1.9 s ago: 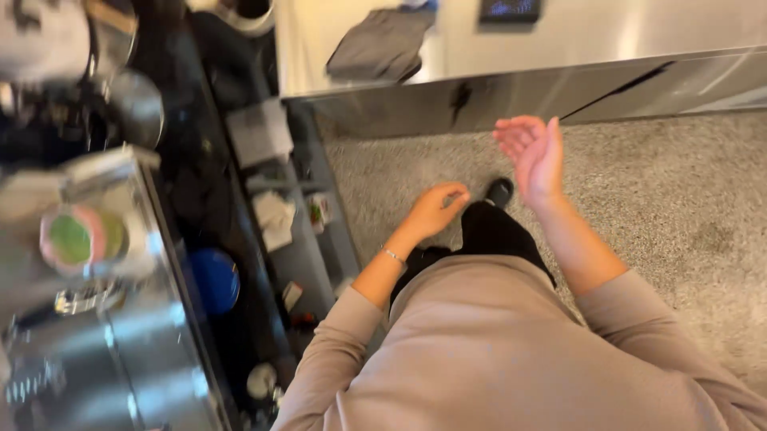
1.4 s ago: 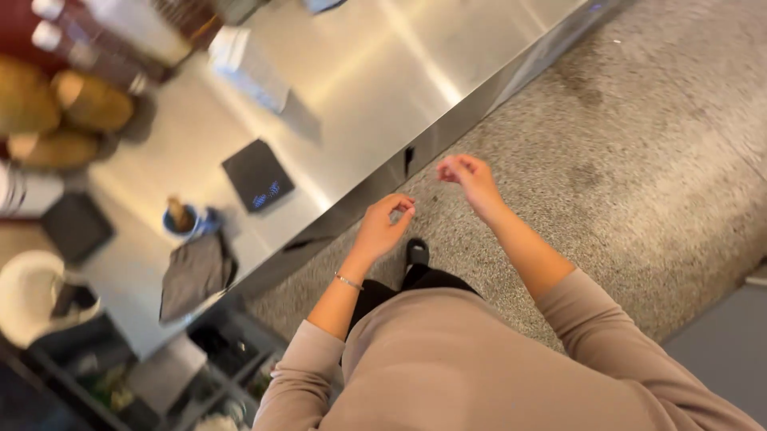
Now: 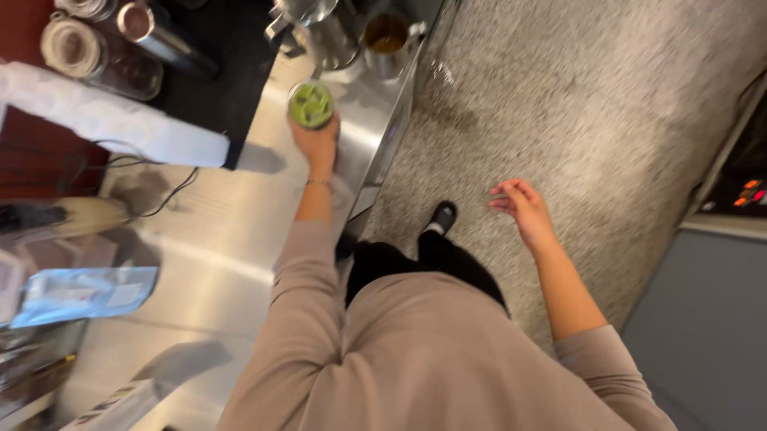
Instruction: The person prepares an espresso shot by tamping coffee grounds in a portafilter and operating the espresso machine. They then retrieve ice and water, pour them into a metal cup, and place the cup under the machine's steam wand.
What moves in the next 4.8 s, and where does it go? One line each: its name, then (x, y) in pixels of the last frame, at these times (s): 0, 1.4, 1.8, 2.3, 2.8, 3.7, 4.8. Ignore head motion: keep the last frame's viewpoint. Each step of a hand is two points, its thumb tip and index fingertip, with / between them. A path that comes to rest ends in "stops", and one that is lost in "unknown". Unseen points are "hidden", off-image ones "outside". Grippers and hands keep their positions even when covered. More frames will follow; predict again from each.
tall steel shaker cup: (165, 40) (165, 40) (165, 40) (196, 86) (210, 8) outside hidden
clear cup of iced green drink: (312, 107) (321, 135) stops
left hand: (338, 112)/(298, 99) (301, 169)/(262, 158) (307, 250)/(285, 261) (264, 264)/(243, 265) (267, 208)/(263, 200) (416, 29)/(434, 30) (446, 21)/(426, 23)
right hand: (509, 185)/(501, 186) (367, 52)/(369, 55) (285, 125)/(282, 121) (180, 93)/(125, 61) (257, 38)/outside outside outside

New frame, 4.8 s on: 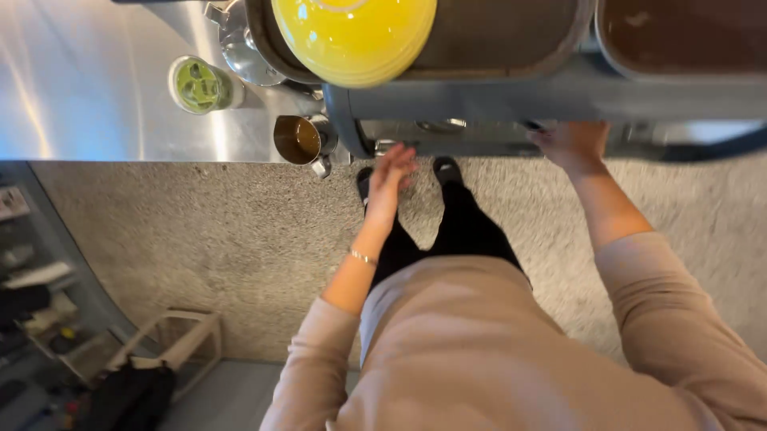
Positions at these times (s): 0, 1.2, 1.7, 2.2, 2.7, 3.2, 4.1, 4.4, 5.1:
tall steel shaker cup: hidden (437, 92) (438, 92) (439, 91) (449, 97) (465, 131) (267, 313) (189, 377) (11, 405)
left hand: (402, 167)/(401, 144) (394, 215)/(397, 206) (398, 210)/(403, 200) (409, 205)/(413, 196) (391, 211)/(396, 202) (487, 165)/(432, 109) (278, 345)/(220, 323) (193, 406)/(143, 395) outside
right hand: (523, 134)/(551, 97) (455, 82)/(467, 48) (494, 71)/(506, 30) (429, 90)/(436, 50) (444, 100)/(449, 61) (460, 158)/(472, 98) (368, 221)/(361, 209) (248, 320)/(237, 311) (20, 343)/(24, 339)

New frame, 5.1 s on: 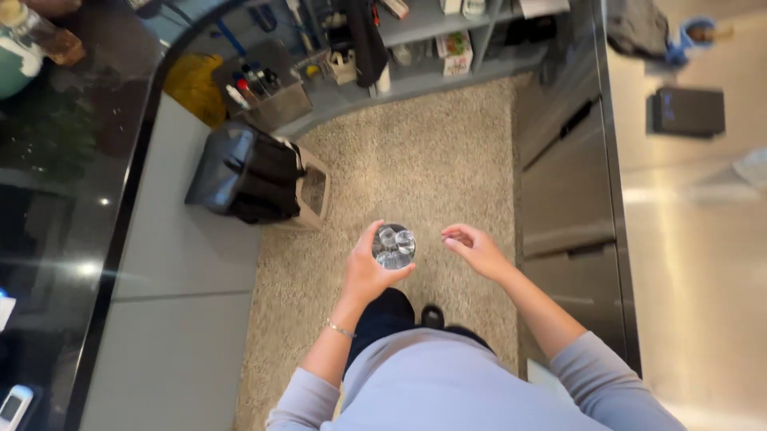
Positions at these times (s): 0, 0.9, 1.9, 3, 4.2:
tall steel shaker cup: (393, 245) outside outside outside outside
left hand: (412, 267)/(380, 222) outside outside outside outside
right hand: (449, 242)/(444, 235) outside outside outside outside

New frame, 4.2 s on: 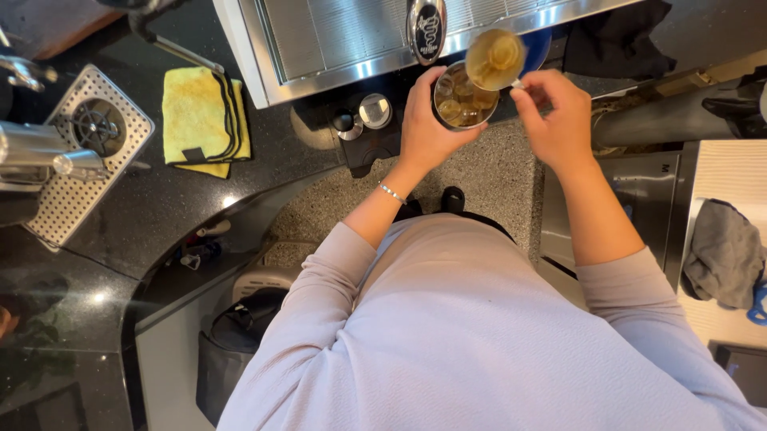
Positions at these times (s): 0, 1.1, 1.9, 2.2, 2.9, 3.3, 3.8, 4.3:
tall steel shaker cup: (464, 98) (324, 240) (75, 187) (60, 160) (26, 136) (21, 139) stops
small chrome faucet lever: hidden hidden outside (15, 106) (0, 113) outside outside outside
left hand: (483, 125)/(443, 69) (362, 246)/(289, 239) (48, 180)/(32, 161) (61, 130)/(43, 105) (48, 131)/(27, 113) (37, 134)/(16, 114) (38, 130)/(23, 113) (39, 131)/(23, 114)
right hand: (515, 90)/(522, 85) (379, 261)/(345, 202) (93, 219)/(68, 159) (78, 190)/(52, 134) (47, 170)/(20, 111) (42, 173)/(11, 115) (39, 175)/(8, 114) (33, 173)/(11, 112)

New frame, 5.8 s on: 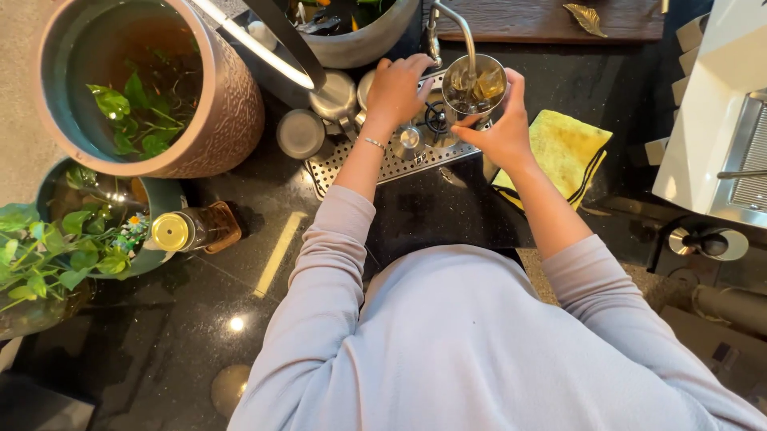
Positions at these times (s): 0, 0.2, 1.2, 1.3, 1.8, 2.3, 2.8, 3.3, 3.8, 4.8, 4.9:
tall steel shaker cup: (473, 90) (473, 89) (472, 92) (471, 94) (469, 98) (467, 167) (456, 186) (422, 178) stops
yellow cloth with dark trim: (562, 156) (562, 156) (562, 156) (562, 156) (562, 156) (562, 156) (562, 156) (567, 222) (712, 222) (734, 162) (734, 162)
left hand: (429, 80)/(429, 62) (429, 79)/(429, 59) (431, 79)/(430, 57) (433, 77)/(431, 57) (435, 73)/(444, 55) (471, 205)/(452, 142) (479, 214)/(453, 165) (567, 269)/(532, 226) outside/(760, 218) outside outside
right hand: (454, 128)/(494, 71) (453, 130)/(493, 72) (453, 133)/(493, 74) (453, 133)/(492, 76) (453, 138)/(494, 78) (459, 197)/(490, 140) (475, 215)/(491, 157) (610, 231)/(610, 214) outside outside outside

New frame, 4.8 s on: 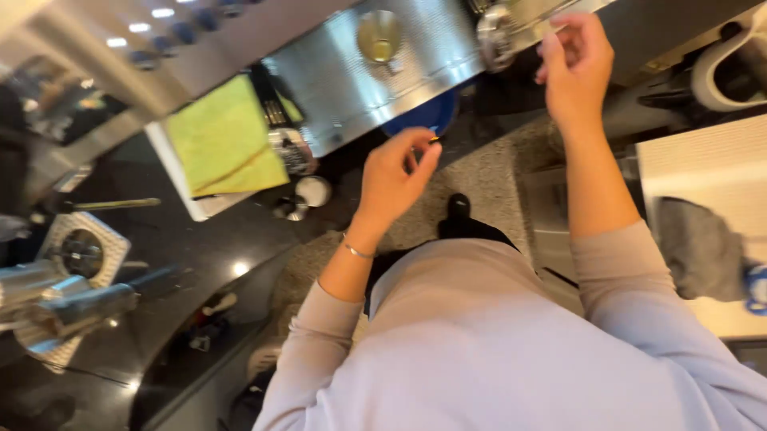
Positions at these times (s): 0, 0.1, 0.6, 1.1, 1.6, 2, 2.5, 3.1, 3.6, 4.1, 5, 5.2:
pink and green scalloped cup: hidden hidden outside (503, 8) (524, 13) outside outside stops
portafilter with black handle: (493, 31) (493, 31) (493, 31) (493, 31) (493, 31) (493, 31) (491, 61) (466, 23) (740, 57) (758, 59) stops
left hand: (435, 152)/(429, 138) (455, 125)/(450, 113) (473, 100)/(471, 92) (445, 122)/(449, 113) (441, 129)/(443, 121) (470, 133)/(466, 116) (520, 68)/outside (512, 40)/outside (685, 98)/(688, 91) outside (757, 71)/(754, 76) (758, 65)/(755, 70)
right hand: (547, 35)/(552, 29) (548, 26)/(564, 6) (477, 10)/outside (520, 25)/(523, 15) (503, 34)/(531, 8) (504, 53)/outside (465, 34)/(455, 50) (453, 87)/(426, 72) (706, 105)/(669, 102) (690, 85)/(708, 92) (690, 85)/(712, 90) (705, 77)/(728, 81)

